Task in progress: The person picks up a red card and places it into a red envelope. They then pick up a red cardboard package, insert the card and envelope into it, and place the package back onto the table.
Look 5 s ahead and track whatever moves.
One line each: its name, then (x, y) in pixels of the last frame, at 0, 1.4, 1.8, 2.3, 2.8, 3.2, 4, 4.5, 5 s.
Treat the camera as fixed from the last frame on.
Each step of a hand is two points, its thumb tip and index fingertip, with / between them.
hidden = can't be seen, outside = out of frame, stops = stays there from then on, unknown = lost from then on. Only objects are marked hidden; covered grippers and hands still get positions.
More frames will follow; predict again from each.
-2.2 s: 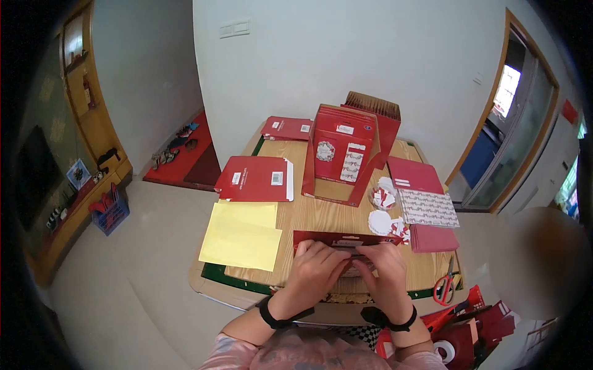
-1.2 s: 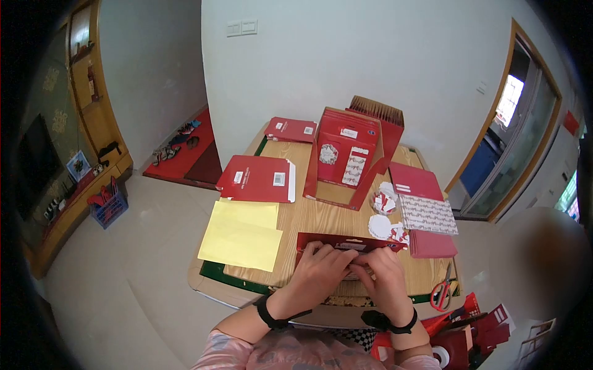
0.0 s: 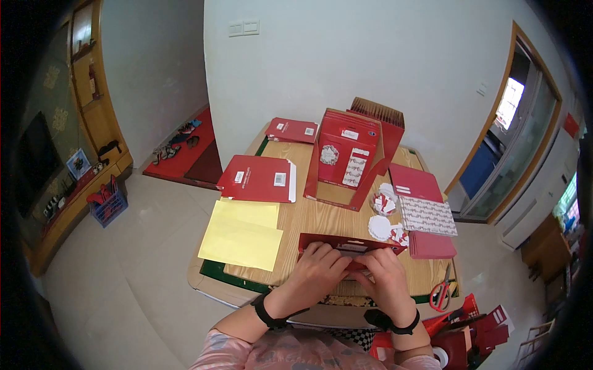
left hand: (346, 271)/(347, 260) (344, 273)/(344, 265) (329, 268)/(341, 253) (328, 266)/(338, 247) (338, 264)/(342, 251) (344, 264)/(347, 251) (348, 265)/(350, 252) (348, 268)/(352, 253) (347, 270)/(347, 261)
right hand: (360, 272)/(362, 261) (375, 277)/(376, 262) (375, 273)/(374, 254) (376, 268)/(374, 253) (373, 267)/(373, 255) (369, 266)/(372, 253) (360, 266)/(364, 251) (358, 263)/(362, 260) (361, 267)/(360, 260)

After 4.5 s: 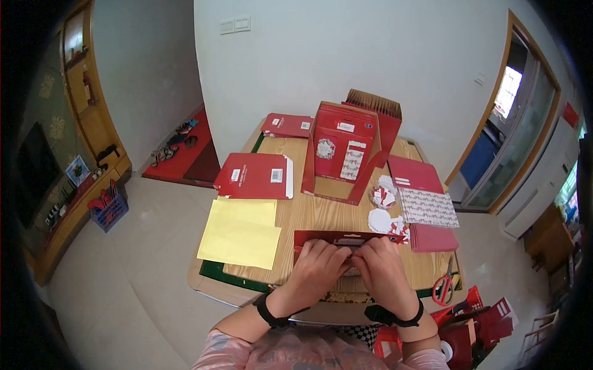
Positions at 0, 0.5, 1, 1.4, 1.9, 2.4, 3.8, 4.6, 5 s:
red cardboard money wallet package: (349, 253) (348, 253) (346, 255) (336, 253) (332, 292) (331, 302) (330, 306) stops
left hand: (345, 266)/(349, 250) (345, 267)/(344, 258) (327, 266)/(330, 250) (308, 252)/(298, 238) (307, 270)/(304, 252) (311, 285)/(316, 270) (304, 289)/(303, 277) (309, 287)/(306, 272) (310, 290)/(301, 264)
right hand: (356, 261)/(359, 257) (359, 265)/(358, 257) (371, 264)/(370, 251) (375, 250)/(387, 233) (366, 274)/(367, 265) (354, 287)/(350, 269) (355, 293)/(353, 282) (351, 289)/(351, 282) (331, 292)/(331, 282)

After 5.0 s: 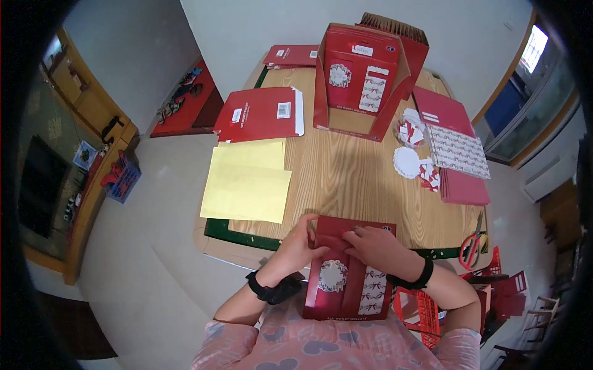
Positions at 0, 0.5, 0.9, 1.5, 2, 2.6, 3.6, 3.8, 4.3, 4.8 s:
red cardboard money wallet package: (350, 271) (356, 275) (357, 274) (366, 205) (368, 211) (357, 244) (345, 266) stops
left hand: (326, 249)/(316, 216) (333, 257)/(329, 218) (337, 253)/(330, 221) (301, 187)/(310, 180) (315, 198)/(326, 190) (313, 214)/(300, 176) (322, 242)/(326, 226) (326, 246)/(332, 226) (337, 247)/(342, 226) (331, 247)/(332, 228)
right hand: (350, 252)/(350, 239) (339, 257)/(338, 240) (344, 248)/(343, 232) (419, 211)/(413, 195) (426, 205)/(425, 181) (410, 212)/(427, 185) (371, 248)/(365, 228) (366, 248)/(359, 228) stops

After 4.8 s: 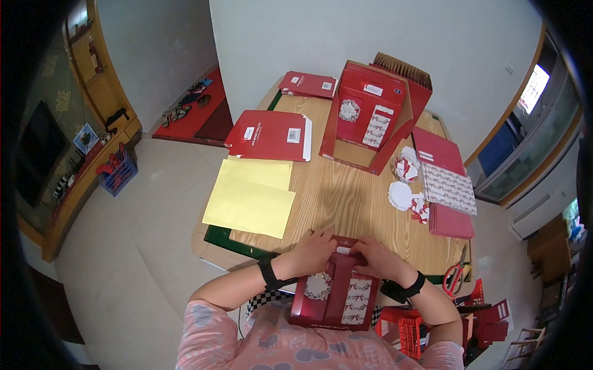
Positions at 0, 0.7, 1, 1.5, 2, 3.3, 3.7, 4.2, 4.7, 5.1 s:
red cardboard money wallet package: (337, 284) (339, 287) (339, 284) (343, 285) (347, 286) (350, 289) (347, 287) (336, 282) stops
left hand: (326, 264)/(329, 247) (324, 265)/(325, 250) (317, 263)/(315, 248) (327, 260)/(326, 236) (328, 271)/(328, 236) (332, 276)/(334, 235) (327, 271)/(327, 247) (312, 260)/(310, 250) (318, 263)/(319, 254) (320, 266)/(326, 255)
right hand: (357, 269)/(353, 253) (366, 274)/(364, 261) (369, 273)/(365, 260) (341, 268)/(340, 255) (334, 256)/(333, 248) (336, 275)/(330, 256) (336, 272)/(333, 256) (370, 268)/(366, 254) (374, 267)/(370, 260) (372, 263)/(369, 261)

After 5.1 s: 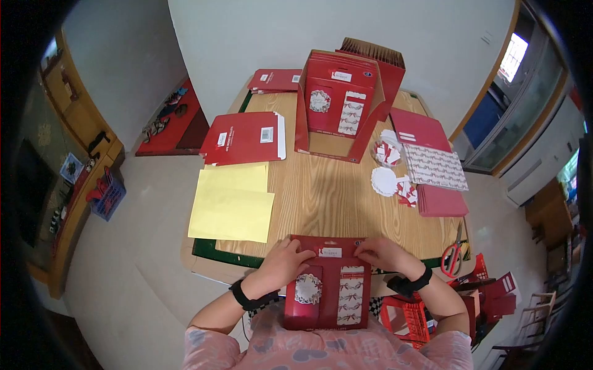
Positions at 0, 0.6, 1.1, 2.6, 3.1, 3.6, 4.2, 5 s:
left hand: (307, 266)/(312, 254) (315, 269)/(319, 257) (314, 266)/(318, 254) (314, 267)/(322, 253) (312, 267)/(321, 255) (312, 266)/(317, 252) (308, 268)/(309, 258) (294, 258)/(291, 235)
right hand: (361, 256)/(358, 254) (359, 259)/(356, 258) (357, 256)/(356, 252) (356, 265)/(352, 253) (355, 266)/(344, 254) (355, 267)/(347, 254) (354, 270)/(350, 259) (363, 260)/(365, 241)

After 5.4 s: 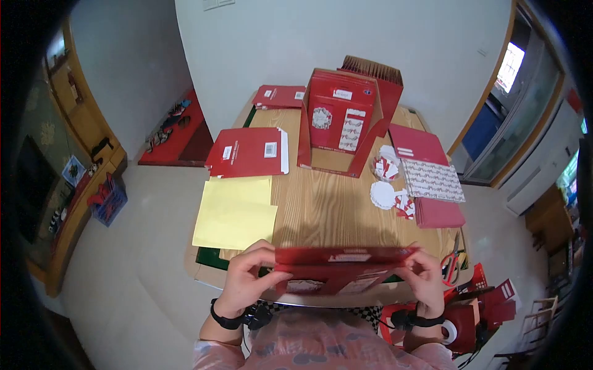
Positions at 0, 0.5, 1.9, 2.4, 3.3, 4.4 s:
red cardboard money wallet package: (340, 270) (349, 241) (353, 237) (352, 238) (354, 244) (357, 238)
left hand: (287, 273)/(288, 263) (320, 239)/(316, 230) (321, 229)/(321, 219) (321, 229)/(321, 218) (327, 247)/(325, 231) (323, 230)/(325, 225)
right hand: (394, 272)/(396, 266) (381, 238)/(405, 209) (383, 242)/(383, 234) (385, 246)/(389, 233) (383, 245)/(395, 224) (408, 226)/(411, 212)

